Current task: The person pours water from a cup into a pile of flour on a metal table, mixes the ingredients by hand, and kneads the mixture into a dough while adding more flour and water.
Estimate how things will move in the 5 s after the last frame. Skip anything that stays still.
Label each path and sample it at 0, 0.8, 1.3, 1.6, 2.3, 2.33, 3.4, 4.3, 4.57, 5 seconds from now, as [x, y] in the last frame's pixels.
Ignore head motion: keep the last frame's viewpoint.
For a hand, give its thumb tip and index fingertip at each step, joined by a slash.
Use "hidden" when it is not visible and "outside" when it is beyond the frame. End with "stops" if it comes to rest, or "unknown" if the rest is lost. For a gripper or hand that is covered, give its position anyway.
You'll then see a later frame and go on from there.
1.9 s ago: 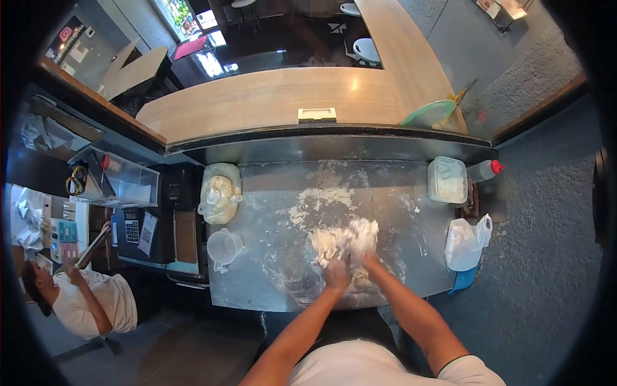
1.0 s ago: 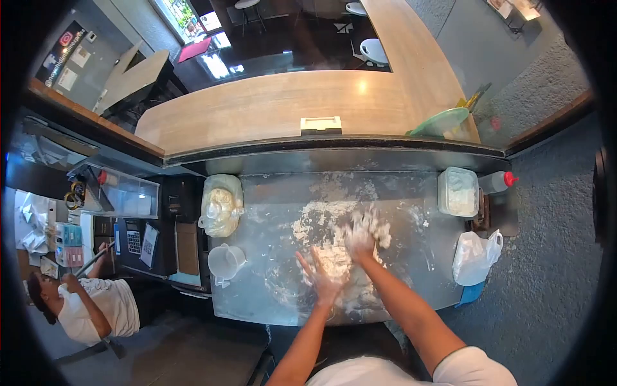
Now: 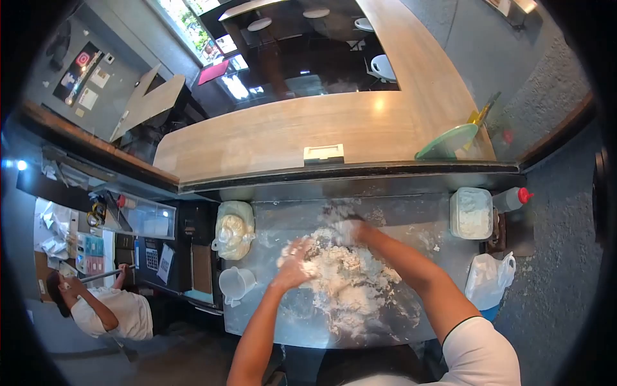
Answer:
pile of crumbly flour dough: [345, 276] [342, 269] [324, 337] [328, 345] [326, 366] stops
left hand: [318, 275]/[308, 240] [341, 234]/[323, 210] [339, 277]/[332, 262] [352, 277]/[360, 272] [344, 262]/[362, 266] [346, 260]/[363, 264] [352, 259]/[369, 259] [364, 263]/[364, 260] [380, 283]/[377, 274] [364, 292]/[366, 284]
right hand: [333, 236]/[324, 220] [334, 235]/[332, 224] [339, 298]/[340, 277] [343, 264]/[344, 253] [351, 261]/[340, 261] [352, 257]/[339, 261] [349, 292]/[346, 273] [361, 299]/[352, 290] [324, 314]/[341, 298] [342, 283]/[338, 272]

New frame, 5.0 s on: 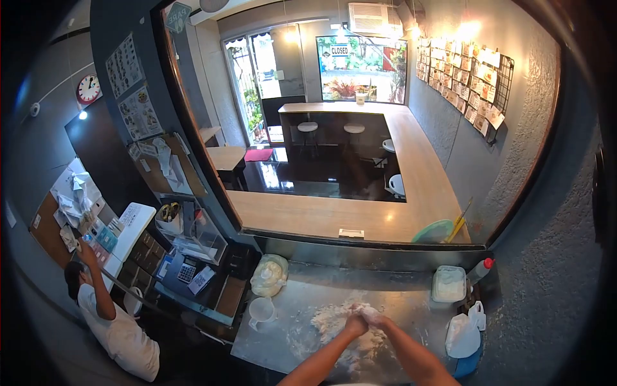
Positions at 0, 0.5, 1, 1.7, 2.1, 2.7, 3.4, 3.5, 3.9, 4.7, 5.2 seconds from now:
left hand: [367, 318]/[369, 315] [366, 304]/[372, 304] [352, 289]/[358, 292] [358, 311]/[355, 303] [358, 325]/[356, 313] [362, 344]/[380, 333] [378, 325]/[379, 310] [371, 320]/[373, 308] [363, 319]/[359, 307] [360, 310]/[357, 292] [316, 338]/[307, 327]
right hand: [353, 309]/[350, 306] [364, 299]/[356, 294] [358, 307]/[353, 302] [368, 308]/[367, 299] [378, 306]/[384, 307] [370, 310]/[369, 309] [365, 316]/[365, 315] [363, 319]/[362, 317] [376, 310]/[375, 312] [367, 313]/[365, 313] [374, 310]/[371, 309]

